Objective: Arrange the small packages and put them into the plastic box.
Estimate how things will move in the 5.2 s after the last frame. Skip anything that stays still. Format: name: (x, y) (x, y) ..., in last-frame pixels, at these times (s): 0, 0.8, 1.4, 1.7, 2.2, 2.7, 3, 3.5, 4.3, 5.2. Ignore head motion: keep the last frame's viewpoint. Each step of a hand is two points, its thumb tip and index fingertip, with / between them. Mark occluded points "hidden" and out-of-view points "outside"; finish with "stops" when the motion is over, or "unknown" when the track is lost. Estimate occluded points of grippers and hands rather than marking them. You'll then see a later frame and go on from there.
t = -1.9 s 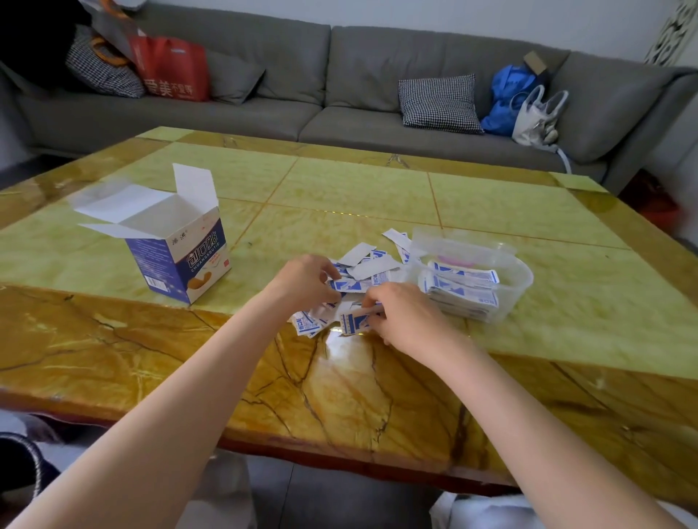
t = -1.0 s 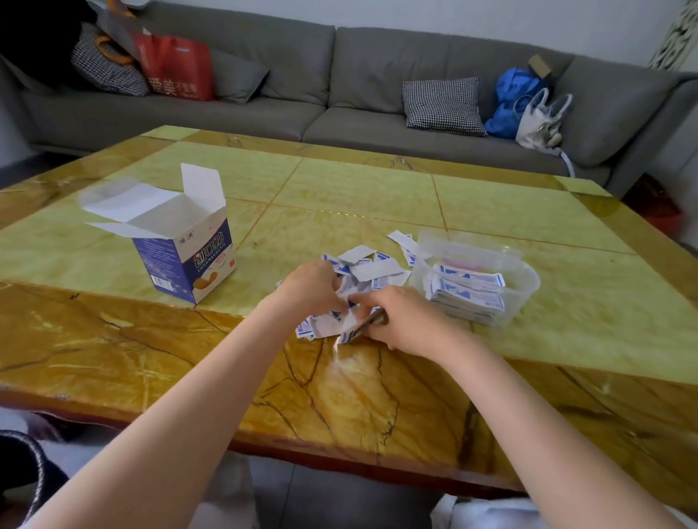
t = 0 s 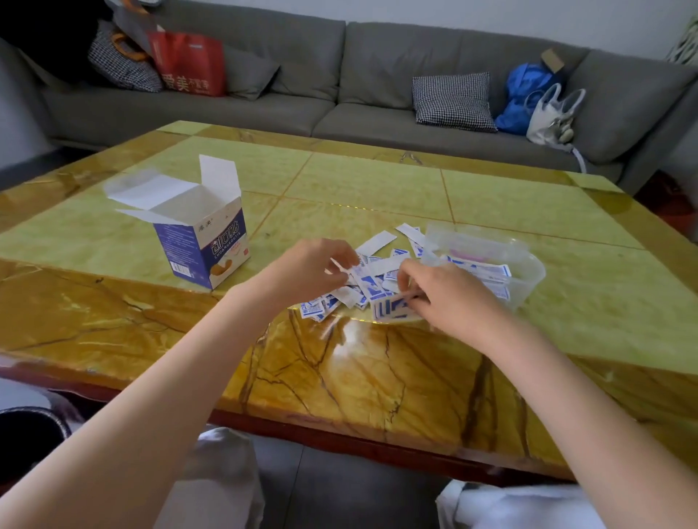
stack of blue and white bandage packets: (393, 308) (398, 292) (394, 295) (398, 312) (335, 315) (378, 326) (348, 320) (372, 314) (391, 309) (481, 254)
left hand: (345, 272)/(361, 261) (377, 257)/(382, 254) (355, 280)/(368, 264) (352, 309)/(368, 290) (314, 264)/(330, 260) (344, 308)/(333, 279) (335, 307)/(345, 292) (379, 308)/(368, 299) (358, 299)/(359, 297) (457, 239)/(456, 229)
right hand: (409, 291)/(399, 289) (400, 299)/(398, 292) (404, 299)/(407, 299) (409, 311)/(395, 297) (334, 317)/(331, 310) (385, 317)/(379, 312) (359, 309)/(346, 306) (380, 303)/(375, 295) (414, 307)/(406, 310) (499, 251)/(493, 244)

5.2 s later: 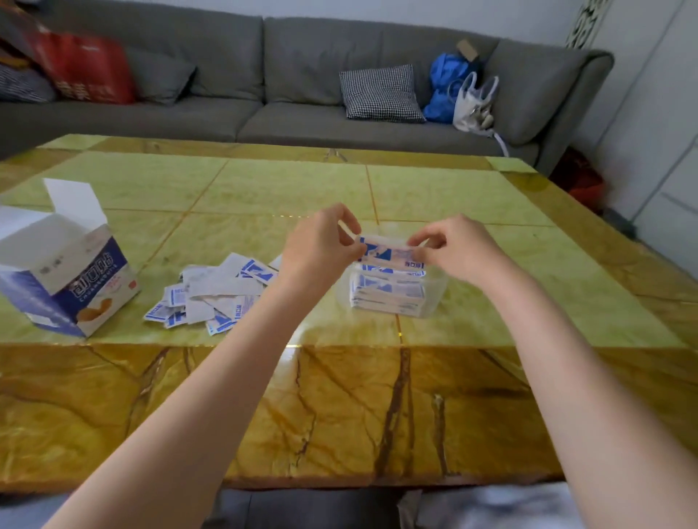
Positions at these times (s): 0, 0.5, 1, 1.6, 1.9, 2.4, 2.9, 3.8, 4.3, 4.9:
stack of blue and white bandage packets: (390, 255) (391, 271) (399, 276) stops
stack of blue and white bandage packets: hidden hidden hidden hidden hidden hidden (296, 336) (268, 335) (271, 322) (248, 286)
left hand: (363, 243)/(359, 232) (361, 238)/(349, 255) (391, 235)/(363, 253) (398, 243)/(388, 254) (399, 218)/(369, 242) (268, 269)/(270, 256) (240, 332)/(242, 326) (220, 307)/(227, 296) (212, 310)/(223, 298) (255, 303)/(259, 311)
right hand: (408, 249)/(402, 242) (423, 261)/(408, 267) (394, 250)/(416, 255) (400, 248)/(415, 250) (422, 210)/(427, 224) (319, 277)/(292, 261) (293, 330)/(279, 339) (255, 331)/(273, 331) (276, 314)/(250, 281) (268, 286)/(270, 285)

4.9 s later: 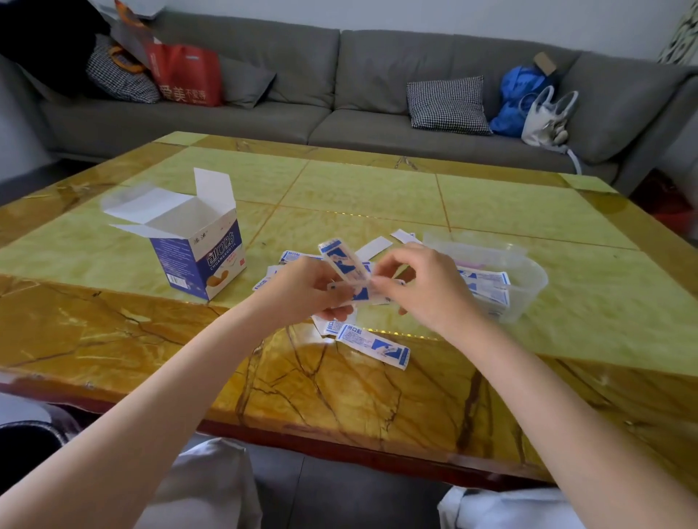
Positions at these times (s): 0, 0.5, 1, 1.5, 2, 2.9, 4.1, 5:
stack of blue and white bandage packets: (351, 273) (403, 309) (370, 284) (326, 259) (309, 262) (322, 269) (392, 315) (389, 274)
left hand: (354, 289)/(358, 296) (370, 349)/(381, 328) (364, 288)/(374, 286) (325, 255)/(322, 263) (311, 259)/(302, 264) (324, 259)/(316, 266) (365, 324)/(359, 311) (365, 325)/(363, 322)
right hand: (369, 275)/(371, 274) (405, 304)/(437, 328) (379, 281)/(397, 312) (377, 256)/(370, 241) (373, 315)/(367, 291) (387, 243)/(375, 254) (398, 314)/(404, 323) (393, 261)/(394, 275)

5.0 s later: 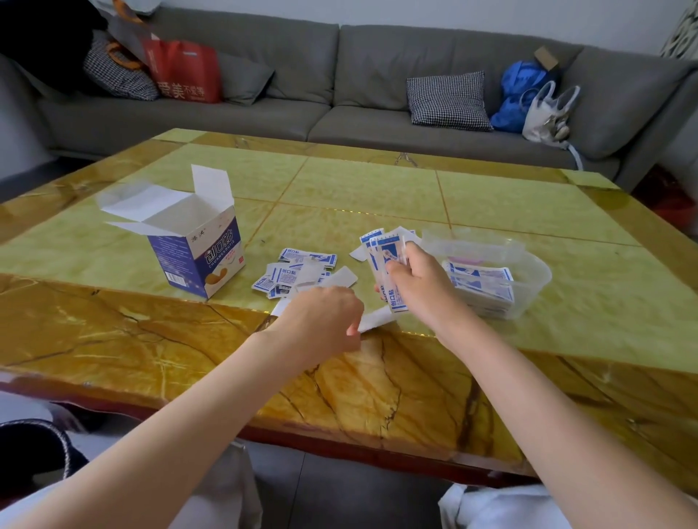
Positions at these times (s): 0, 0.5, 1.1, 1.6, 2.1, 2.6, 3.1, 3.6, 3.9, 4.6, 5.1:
stack of blue and white bandage packets: (387, 270) (380, 263) (370, 298) (354, 286) (385, 263) (381, 271) (381, 264) (366, 308) (363, 313) (369, 312) (373, 311)
left hand: (363, 322)/(361, 319) (358, 274)/(359, 284) (328, 330)/(340, 298) (328, 279)/(333, 259) (324, 262)/(329, 263) (332, 268)/(350, 269) (348, 263)/(353, 261) (357, 295)/(353, 257) (353, 316)/(348, 307) (342, 295)/(350, 296) (337, 299)/(360, 291)
right hand: (391, 257)/(392, 272) (380, 259)/(366, 250) (382, 297)/(375, 300) (353, 284)/(340, 277) (381, 260)/(376, 245) (375, 265)/(361, 264) (380, 263)/(386, 268) (379, 301)/(366, 296) (376, 314)/(378, 308) (403, 308)/(375, 297) (405, 303)/(391, 314)

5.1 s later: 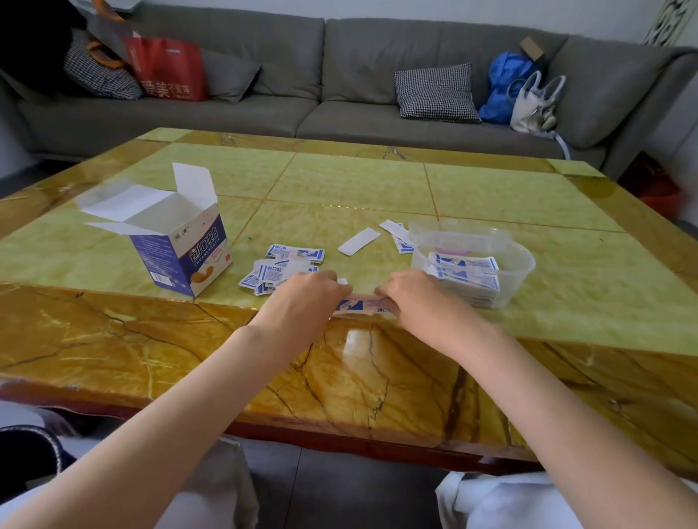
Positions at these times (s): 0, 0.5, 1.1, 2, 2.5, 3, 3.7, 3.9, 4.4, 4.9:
stack of blue and white bandage packets: (362, 305) (358, 311) (443, 229) (464, 267) stops
left hand: (324, 294)/(347, 286) (329, 300)/(341, 296) (410, 218)/(395, 212) (449, 236)/(424, 256) (441, 210)/(419, 233) (310, 266)/(308, 247) (295, 304)/(300, 260) (298, 310)/(311, 276) (305, 285)/(312, 267) (302, 269)/(297, 236)
right hand: (392, 296)/(378, 307) (389, 298)/(369, 299) (471, 223)/(483, 213) (500, 250)/(489, 251) (495, 210)/(480, 221) (335, 233)/(341, 230) (336, 268)/(320, 260) (351, 282)/(338, 294) (344, 261)/(358, 295) (373, 305)/(342, 299)

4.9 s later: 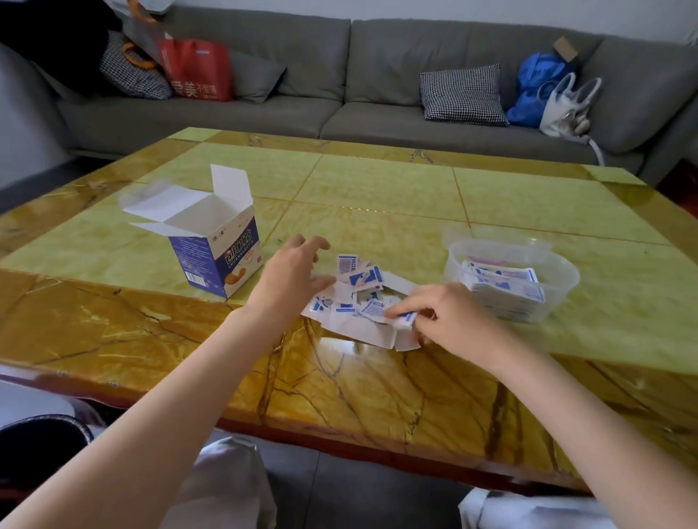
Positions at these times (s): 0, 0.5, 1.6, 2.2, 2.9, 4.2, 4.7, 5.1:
bunch of blue and white bandage packets: (388, 314) (407, 281) (363, 289) (396, 255) (404, 266) (413, 279) (404, 295) (428, 318)
left hand: (336, 274)/(332, 241) (344, 331)/(342, 302) (331, 324)/(341, 292) (349, 288)/(361, 275) (369, 286)/(394, 267) (353, 271)/(340, 285) (377, 341)/(376, 307) (375, 343)/(374, 321)
right hand: (409, 315)/(377, 308) (404, 285)/(409, 274) (372, 277)/(374, 280) (393, 241)/(396, 231) (400, 258)/(398, 250) (406, 268)/(400, 262) (410, 291)/(394, 280) (417, 312)/(408, 307)

